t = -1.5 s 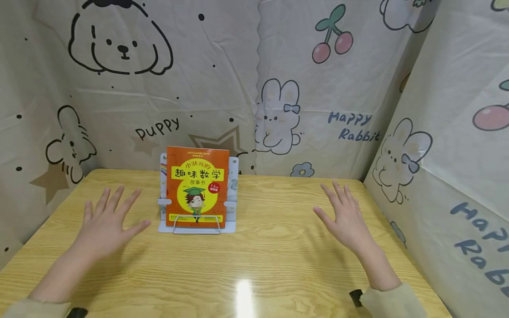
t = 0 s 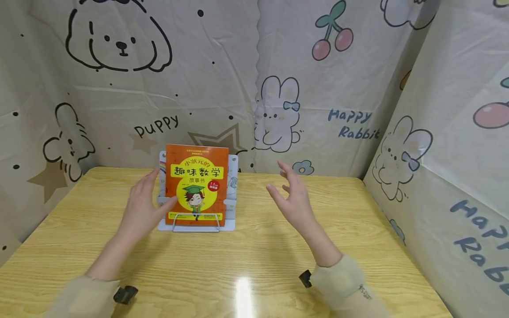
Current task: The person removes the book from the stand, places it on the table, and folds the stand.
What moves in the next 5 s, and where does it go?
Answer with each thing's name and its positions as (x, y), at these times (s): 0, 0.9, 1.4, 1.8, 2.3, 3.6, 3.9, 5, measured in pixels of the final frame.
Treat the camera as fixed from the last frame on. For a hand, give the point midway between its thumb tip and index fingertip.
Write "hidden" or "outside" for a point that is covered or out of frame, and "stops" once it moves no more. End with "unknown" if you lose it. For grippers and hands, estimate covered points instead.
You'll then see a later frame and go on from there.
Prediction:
right hand: (272, 173) (242, 178) (237, 178) (232, 178) (225, 178) (226, 182) (226, 181) (226, 175)

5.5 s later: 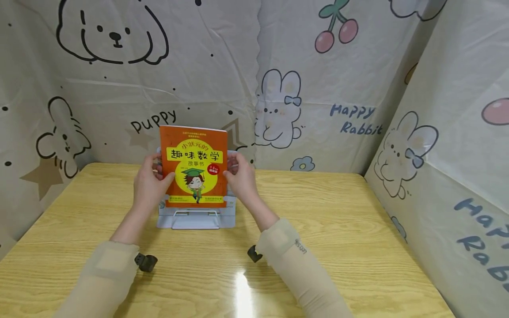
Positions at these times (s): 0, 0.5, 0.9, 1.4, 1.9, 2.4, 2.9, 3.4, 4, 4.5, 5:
orange book: (195, 168) (193, 161) (192, 155) (195, 150) (202, 145) (212, 141) (232, 143) (253, 152) (272, 166) (280, 180) (284, 193)
left hand: (169, 163) (168, 157) (167, 152) (167, 147) (169, 141) (177, 138) (193, 143) (214, 151) (236, 162) (247, 173) (254, 183)
right hand: (226, 165) (226, 159) (226, 154) (230, 150) (238, 145) (251, 142) (270, 140) (289, 146) (304, 160) (309, 171) (312, 181)

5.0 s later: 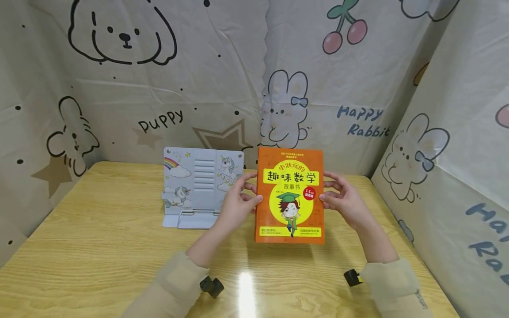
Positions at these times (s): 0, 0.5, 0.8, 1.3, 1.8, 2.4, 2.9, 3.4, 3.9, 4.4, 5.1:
orange book: (290, 194) (291, 205) (292, 209) (294, 212) (296, 216) stops
left hand: (260, 184) (263, 193) (265, 196) (266, 200) (270, 204) (270, 206) (270, 206) (268, 207) (265, 204) (257, 202) (233, 189)
right hand: (318, 183) (317, 193) (316, 197) (316, 200) (317, 203) (317, 201) (317, 202) (316, 206) (317, 200) (313, 190) (297, 180)

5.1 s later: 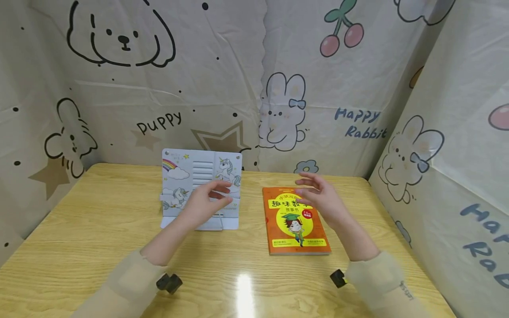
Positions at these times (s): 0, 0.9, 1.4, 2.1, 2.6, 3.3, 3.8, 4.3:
left hand: (232, 191) (184, 180) (169, 177) (168, 172) stops
right hand: (295, 181) (266, 182) (251, 183) (240, 186) stops

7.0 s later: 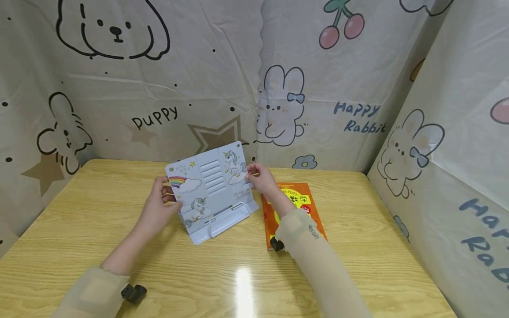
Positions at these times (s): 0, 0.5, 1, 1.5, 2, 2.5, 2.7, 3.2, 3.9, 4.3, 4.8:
left hand: (180, 190) (182, 194) (183, 198) (183, 197) (180, 183) (180, 183) (180, 184) (182, 189) (186, 195) (188, 196) (192, 198)
right hand: (246, 172) (245, 172) (244, 171) (243, 171) (241, 172) (234, 174) (234, 174) (231, 174) (229, 174) stops

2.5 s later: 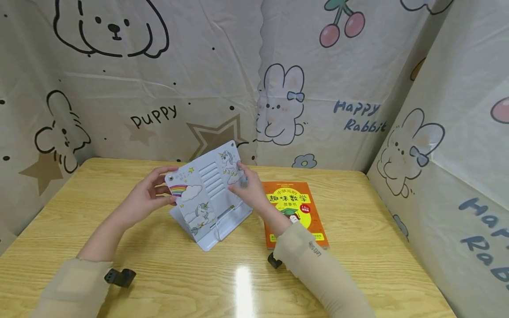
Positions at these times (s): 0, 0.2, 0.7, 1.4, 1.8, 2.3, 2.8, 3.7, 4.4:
pale blue unicorn book stand: (213, 192) (213, 192) (214, 193) (215, 194) (216, 194) (218, 195) (220, 196) stops
left hand: (179, 183) (180, 183) (181, 188) (185, 194) (188, 196) (192, 198) (196, 201) (200, 204) (204, 207)

